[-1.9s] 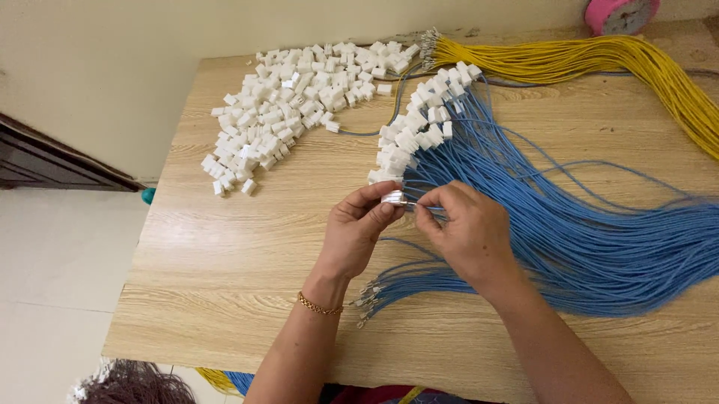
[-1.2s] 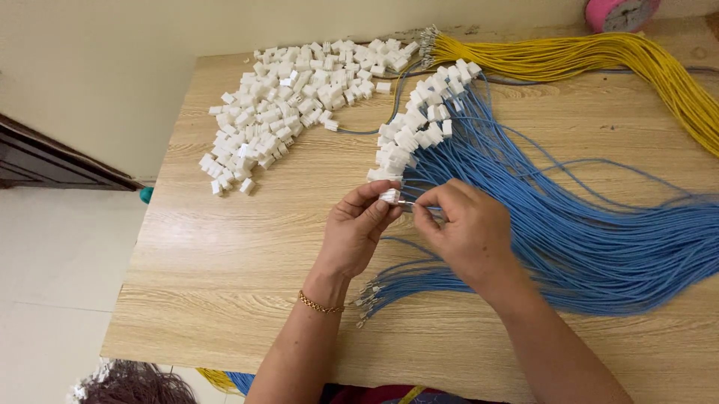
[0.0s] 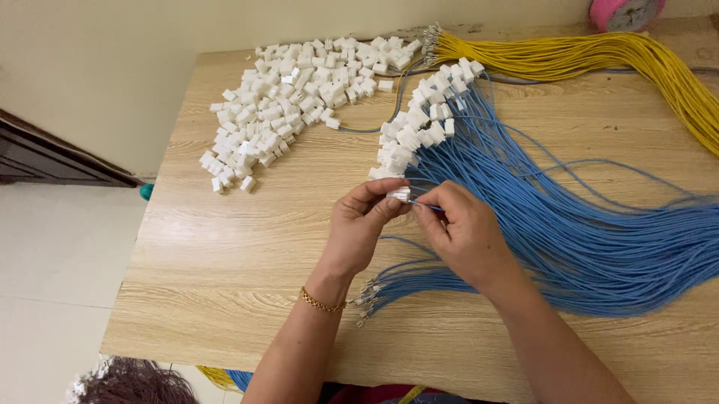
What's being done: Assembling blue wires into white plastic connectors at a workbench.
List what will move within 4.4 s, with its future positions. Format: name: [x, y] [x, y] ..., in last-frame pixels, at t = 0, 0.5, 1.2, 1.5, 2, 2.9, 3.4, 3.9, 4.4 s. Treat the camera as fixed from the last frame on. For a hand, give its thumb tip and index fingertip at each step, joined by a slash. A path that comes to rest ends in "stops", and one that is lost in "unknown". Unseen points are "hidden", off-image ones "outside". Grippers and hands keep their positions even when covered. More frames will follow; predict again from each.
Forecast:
white plastic connector: [399, 194] [399, 186] [384, 196] hidden hidden hidden hidden hidden hidden
white plastic connector: hidden hidden hidden hidden [333, 180] [359, 182] [379, 187] [390, 190] [393, 190]
blue wire with metal terminal: hidden hidden [401, 207] [413, 207] [406, 209] [409, 202] [413, 196] stops
left hand: [397, 200]/[401, 185] [395, 192]/[400, 178] [372, 180]/[373, 163] [266, 174]/[218, 158] [324, 204]/[296, 166] [356, 194]/[355, 175] [384, 197]/[384, 169] [393, 199]/[395, 171] [381, 190]/[395, 172]
right hand: [417, 210]/[424, 208] [417, 194]/[423, 192] [408, 214]/[407, 207] [421, 213]/[421, 205] [415, 214]/[414, 209] [418, 209]/[418, 203] [421, 204]/[423, 199] stops

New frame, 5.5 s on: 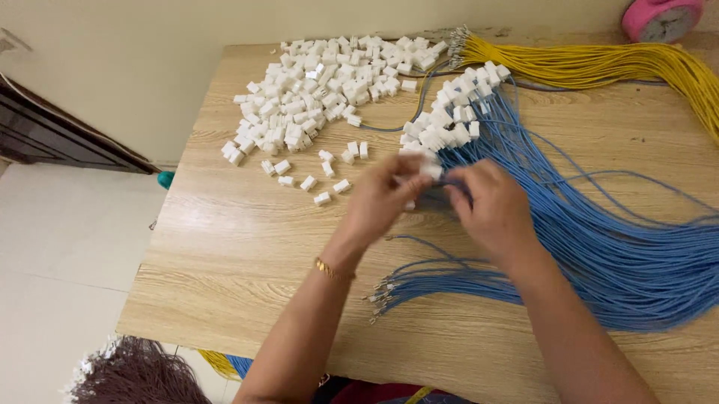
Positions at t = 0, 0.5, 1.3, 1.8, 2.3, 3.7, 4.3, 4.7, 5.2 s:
white plastic connector: [364, 149] [372, 156] [387, 169] [404, 178] [415, 182] hidden hidden hidden hidden
white plastic connector: [342, 185] [342, 185] [342, 185] [342, 185] [342, 185] [337, 175] [374, 184] [409, 191] [406, 183]
blue wire with metal terminal: [421, 240] [404, 228] [429, 205] [440, 191] [436, 189] hidden hidden hidden hidden
blue wire with metal terminal: hidden hidden hidden hidden hidden [395, 249] [423, 206] [430, 188] [430, 190]
left hand: [427, 179]/[425, 161] [366, 145]/[356, 138] [377, 171]/[386, 153] [389, 173]/[401, 163] [398, 178]/[408, 172] [339, 184]/[330, 170] [378, 187]/[379, 177] [401, 192]/[413, 179] [394, 187]/[402, 176]
right hand: [445, 191]/[453, 178] [405, 232]/[411, 225] [430, 210]/[434, 206] [444, 198]/[448, 189] [440, 195]/[447, 192] [401, 248]/[405, 238] [430, 213]/[432, 210] [436, 200]/[436, 192] [437, 201]/[442, 194]

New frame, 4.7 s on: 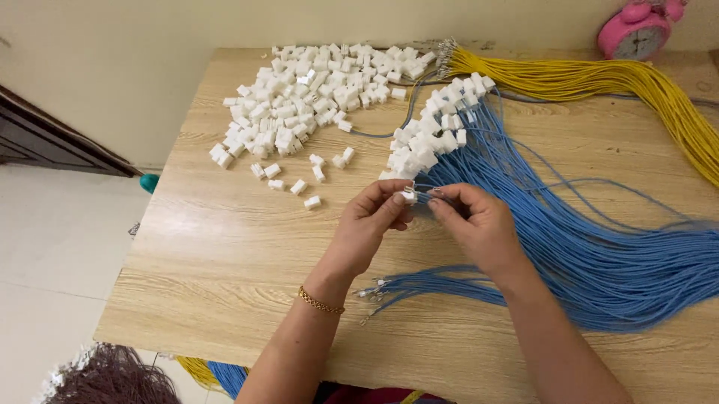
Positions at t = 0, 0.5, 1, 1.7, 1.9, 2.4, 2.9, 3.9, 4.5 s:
white plastic connector: [312, 202] [312, 202] [312, 202] [312, 202] [312, 202] [312, 202] [326, 200] [411, 193] [408, 192]
blue wire with metal terminal: hidden [452, 201] [447, 202] [433, 214] [439, 210] [449, 193] [456, 179] [444, 196] [436, 203]
left hand: [399, 198]/[410, 186] [392, 194]/[401, 183] [383, 184]/[408, 183] [398, 189]/[411, 189] [396, 188]/[410, 187] [402, 189]/[413, 190] [333, 200]/[329, 191] [408, 199]/[413, 177] [407, 199]/[413, 182]
right hand: [433, 206]/[432, 199] [434, 207]/[439, 201] [437, 205]/[439, 196] [429, 213]/[433, 205] [426, 212]/[429, 204] [426, 209]/[426, 203] [454, 190]/[462, 179] [450, 204]/[453, 199] [445, 209]/[448, 214]

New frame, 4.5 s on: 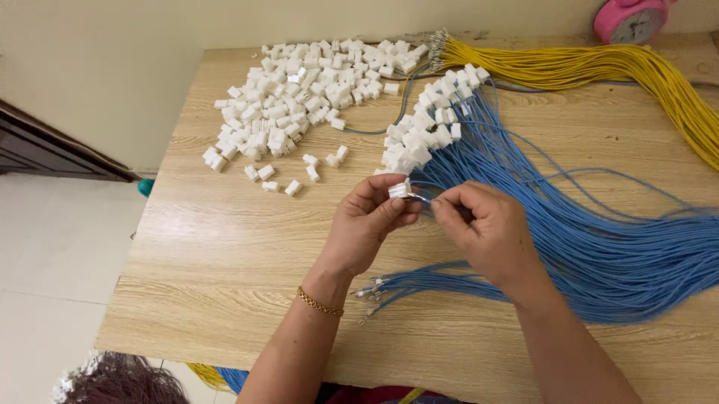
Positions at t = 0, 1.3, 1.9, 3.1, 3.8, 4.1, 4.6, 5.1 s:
white plastic connector: [331, 160] hidden [348, 158] [403, 191] [401, 195] [402, 194] [407, 195] [404, 189]
blue wire with metal terminal: hidden hidden [421, 226] [431, 199] [429, 199] [429, 200] [434, 193] [429, 203]
left hand: [398, 198]/[404, 179] [349, 153]/[343, 134] [348, 163]/[342, 153] [394, 194]/[405, 175] [383, 179]/[407, 187] [383, 179]/[406, 189] [407, 195]/[422, 189] [386, 180]/[402, 179]
right hand: [436, 206]/[440, 211] [410, 228]/[414, 214] [419, 233]/[423, 232] [437, 209]/[444, 203] [434, 209]/[439, 202] [434, 209]/[440, 203] [438, 203]/[447, 198] [431, 212]/[443, 210]

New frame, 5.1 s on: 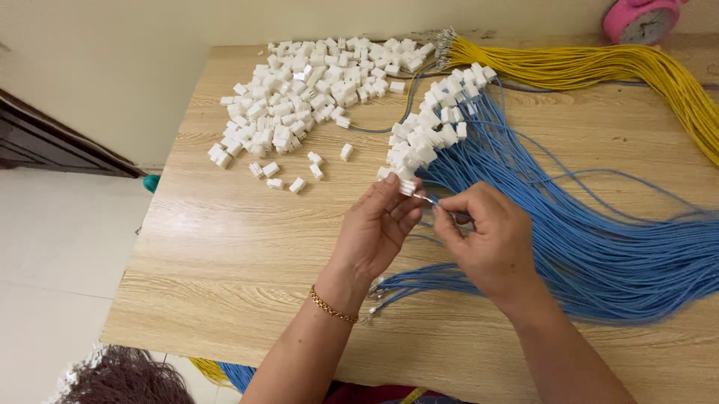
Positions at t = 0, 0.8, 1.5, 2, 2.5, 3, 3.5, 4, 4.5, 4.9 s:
white plastic connector: [408, 187] [419, 193] [374, 251] stops
white plastic connector: [346, 151] [346, 151] [346, 151] [344, 150] [365, 163] [392, 182] [407, 195] [407, 199] [412, 202] [419, 207]
blue wire with metal terminal: [433, 202] [430, 203] [401, 256] [400, 246] stops
blue wire with metal terminal: hidden hidden hidden [396, 283] [416, 227] [431, 201] [435, 200] [434, 202] [435, 211] [432, 214]
left hand: [389, 179]/[405, 177] [404, 183]/[414, 177] [339, 165]/[323, 144] [346, 160]/[338, 154] [350, 160]/[344, 155] [380, 178]/[389, 164] [402, 199]/[408, 176] [407, 209]/[409, 187] [408, 209]/[414, 191] [412, 212]/[419, 200]
right hand: [434, 211]/[447, 210] [428, 210]/[439, 206] [402, 252]/[398, 233] [397, 293]/[400, 275] [418, 244]/[416, 239] [436, 214]/[439, 204] [443, 209]/[446, 202] [441, 212]/[448, 207] [438, 221]/[448, 216] [435, 219]/[443, 217]

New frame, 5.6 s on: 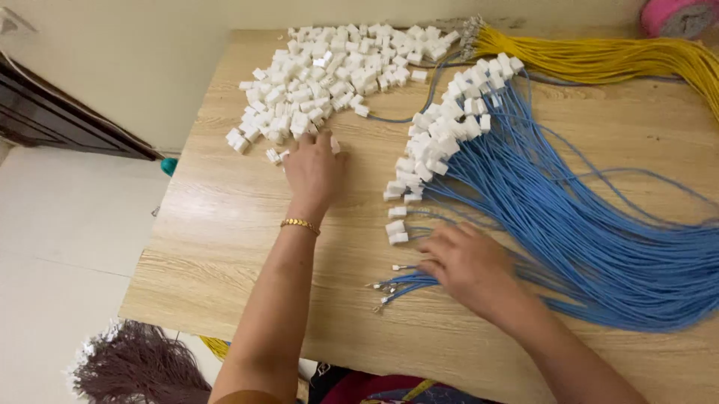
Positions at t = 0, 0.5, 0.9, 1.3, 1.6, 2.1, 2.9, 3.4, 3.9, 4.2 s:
white plastic connector: [334, 144] [351, 153] [370, 164] [409, 192] [427, 199] [421, 213] [430, 206] [427, 191] [425, 188] hidden
blue wire with metal terminal: [412, 267] [410, 274] [416, 257] [462, 201] [471, 204] [454, 223] [457, 212] [445, 196] [444, 192] [414, 213]
left hand: [346, 155]/[330, 134] [340, 143]/[334, 138] [373, 167]/[375, 148] [403, 189]/[409, 167] [411, 194]/[416, 176] [410, 202]/[415, 186] [419, 201]/[420, 181] [425, 190]/[422, 177] [422, 183]/[421, 169] [342, 159]/[330, 137]
right hand: [420, 263]/[423, 246] [412, 274]/[421, 270] [419, 264]/[424, 260] [467, 208]/[471, 204] [477, 215]/[478, 208] [462, 230]/[471, 225] [457, 215]/[474, 217] [444, 203]/[454, 203] [445, 197]/[454, 194] [427, 221]/[427, 202]

